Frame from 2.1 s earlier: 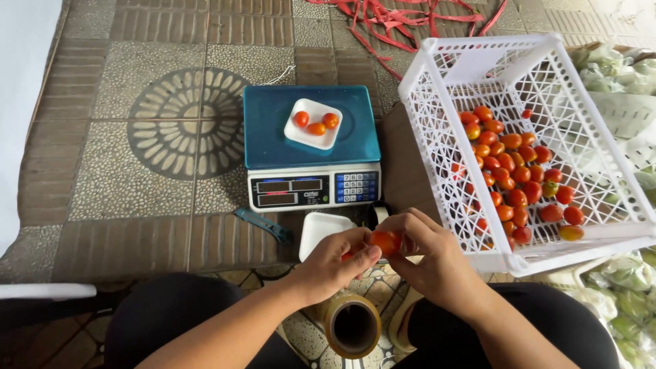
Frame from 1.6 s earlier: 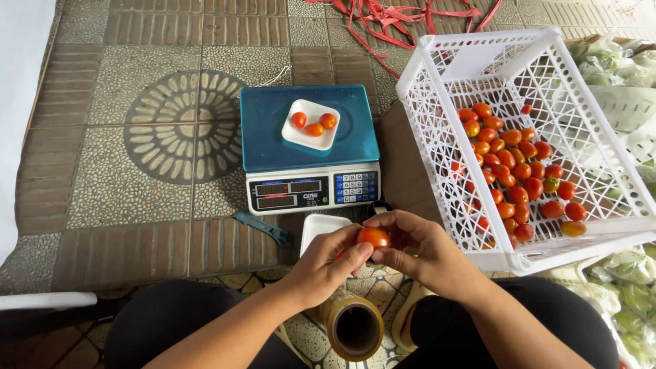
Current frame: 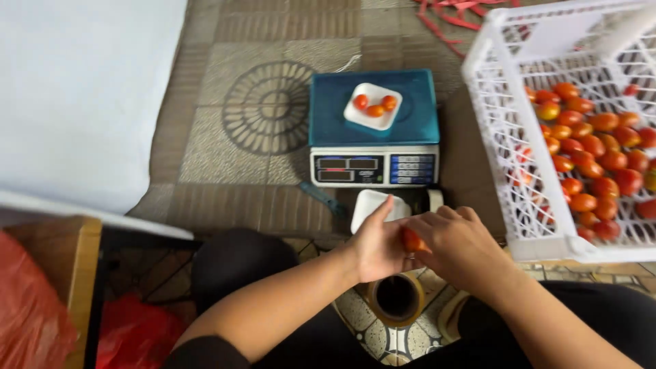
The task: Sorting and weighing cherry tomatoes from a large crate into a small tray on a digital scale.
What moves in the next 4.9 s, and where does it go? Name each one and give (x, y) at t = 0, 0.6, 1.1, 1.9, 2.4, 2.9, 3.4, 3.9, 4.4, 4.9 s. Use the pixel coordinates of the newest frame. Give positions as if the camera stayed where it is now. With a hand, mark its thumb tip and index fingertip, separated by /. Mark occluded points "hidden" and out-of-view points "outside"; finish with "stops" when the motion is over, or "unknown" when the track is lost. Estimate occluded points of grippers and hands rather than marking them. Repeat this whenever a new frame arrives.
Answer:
orange-red cherry tomato: (412, 240) (629, 136) outside outside outside outside (572, 104) (585, 107) (594, 108) (601, 110)
left hand: (391, 195)/(433, 217) (312, 139)/(346, 136) (290, 140)/(305, 145) (334, 179)/(332, 172) (363, 183)/(362, 178) (319, 171)/(316, 163) (311, 152)/(310, 142) (379, 221)/(378, 217) (375, 241)/(380, 239) (380, 247)/(387, 248)
right hand: (416, 259)/(411, 230) (503, 240)/(506, 210) unknown

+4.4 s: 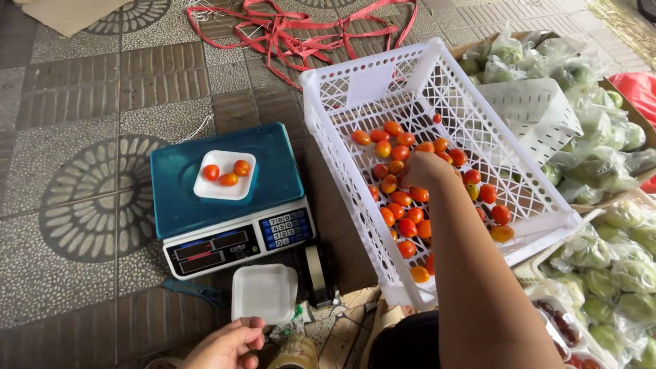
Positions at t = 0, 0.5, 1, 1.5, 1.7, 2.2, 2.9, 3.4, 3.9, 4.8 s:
orange-red cherry tomato: (393, 147) (420, 144) (431, 140) (433, 141) (440, 146) (437, 154) (445, 146) (443, 152) (388, 147) (478, 158)
left hand: (257, 329)/(264, 323) (264, 334)/(274, 331) (270, 337)/(279, 333) (271, 340)/(280, 335) (272, 342)/(279, 338) (265, 338)/(275, 335) (270, 343)/(279, 340) (272, 345)/(281, 342) (248, 324)/(255, 322) (256, 322)/(264, 317)
right hand: (408, 184)/(412, 184) (433, 141)/(420, 148) (440, 149)/(431, 127) (437, 154)/(433, 130) (447, 159)/(439, 141) (440, 158)/(437, 145) (447, 138)/(440, 145) (444, 143)/(440, 148) (395, 151)/(391, 143) (479, 149)/(475, 156)

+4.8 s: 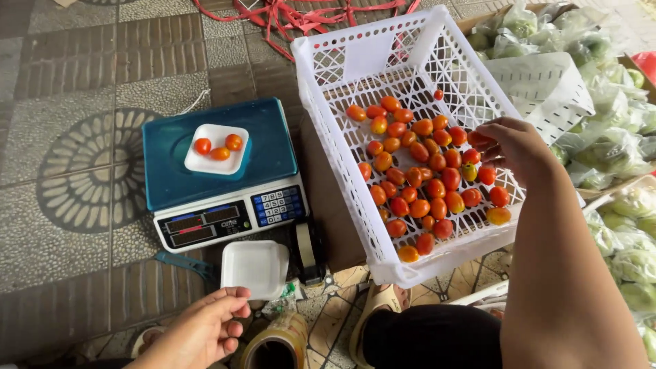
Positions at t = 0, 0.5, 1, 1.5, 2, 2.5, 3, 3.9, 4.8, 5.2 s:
orange-red cherry tomato: (479, 139) (452, 125) (363, 131) stops
red cherry tomato: hidden hidden hidden hidden hidden (315, 236) (244, 250) (249, 254) (241, 250) (237, 186)
left hand: (242, 299)/(251, 294) (247, 303)/(255, 301) (253, 308)/(261, 305) (251, 313)/(259, 312) (242, 300)/(255, 294) (230, 248)/(272, 266) (222, 256)/(238, 249) (222, 264)/(254, 260) (238, 273)/(233, 239) (236, 195)/(240, 182)
right hand: (481, 130)/(477, 138) (452, 115)/(453, 124) (498, 175)/(494, 170) (480, 190)/(495, 188) (462, 193)/(453, 183) (315, 261)/(296, 223) (255, 268)/(244, 234) (251, 276)/(242, 229) (296, 235)/(277, 209) (306, 252)/(291, 225)

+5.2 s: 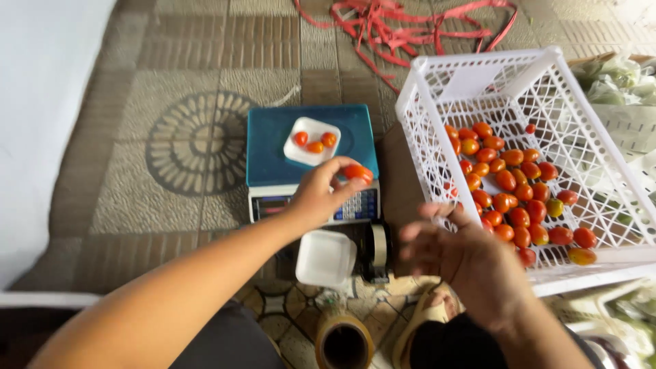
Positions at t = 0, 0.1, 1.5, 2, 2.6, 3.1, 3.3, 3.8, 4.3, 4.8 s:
red cherry tomato: (358, 174) (336, 147) (296, 149) stops
left hand: (363, 181)/(361, 171) (343, 150)/(335, 141) (262, 156)/(270, 147) (263, 149)/(271, 148) (262, 153)/(271, 149) (264, 149)/(272, 146) (263, 148)/(273, 145) (262, 148)/(271, 146) (266, 145)/(272, 141) (270, 144)/(277, 142)
right hand: (443, 241)/(423, 215) (395, 278)/(380, 256) (375, 300)/(370, 285) (371, 304)/(370, 281) (377, 292)/(373, 281) (374, 296)/(372, 280) (373, 294)/(372, 277) (369, 287)/(365, 276) (557, 188)/(549, 173) (543, 213)/(540, 200)

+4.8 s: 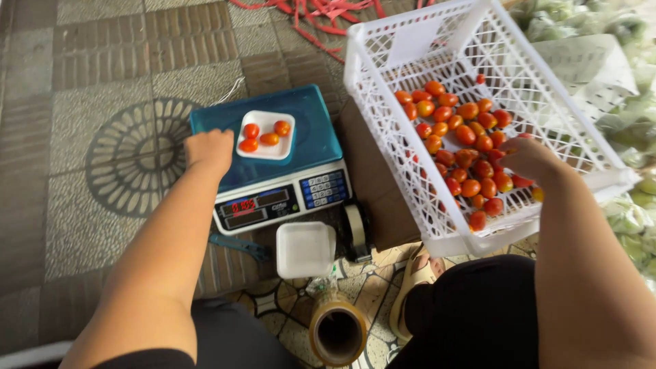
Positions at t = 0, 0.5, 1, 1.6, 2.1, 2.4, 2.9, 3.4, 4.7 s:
red oval cherry tomato: hidden (490, 163) (486, 167) (482, 157) (490, 123) (489, 105) (386, 172) (345, 218) (339, 192)
left hand: (218, 146)/(226, 142) (211, 152)/(221, 142) (271, 142)/(277, 121) (287, 134)/(291, 118) (277, 131)/(274, 121) (301, 123)/(294, 104) (378, 153)/(391, 171) (360, 240)/(339, 196) (339, 203)/(340, 179)
right hand: (503, 161)/(498, 149) (492, 166)/(491, 161) (486, 171)/(486, 154) (482, 152)/(477, 165) (505, 119)/(489, 125) (512, 97)/(476, 99) (387, 195)/(380, 161) (385, 193)/(355, 205) (359, 214)/(343, 178)

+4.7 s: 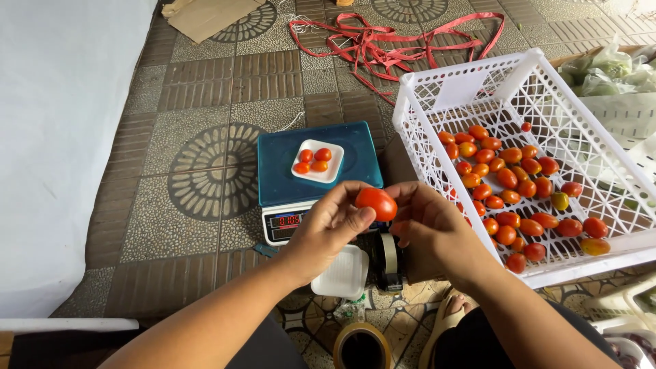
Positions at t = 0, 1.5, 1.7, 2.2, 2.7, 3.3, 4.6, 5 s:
red oval cherry tomato: (376, 204) (369, 209) (366, 205) (372, 204) (383, 197) (318, 152) (319, 170) (319, 170)
left hand: (375, 211)/(378, 194) (360, 207)/(364, 201) (349, 197)/(361, 202) (372, 221)/(369, 193) (339, 185)/(354, 186) (329, 153)/(317, 143) (306, 139)/(296, 143) (391, 312)/(388, 322)
right hand: (392, 226)/(381, 195) (381, 194)/(373, 204) (381, 200)/(380, 198) (389, 208)/(379, 201) (400, 204)/(385, 191) (410, 185)/(421, 157) (456, 161)/(472, 136) (539, 142)/(555, 123)

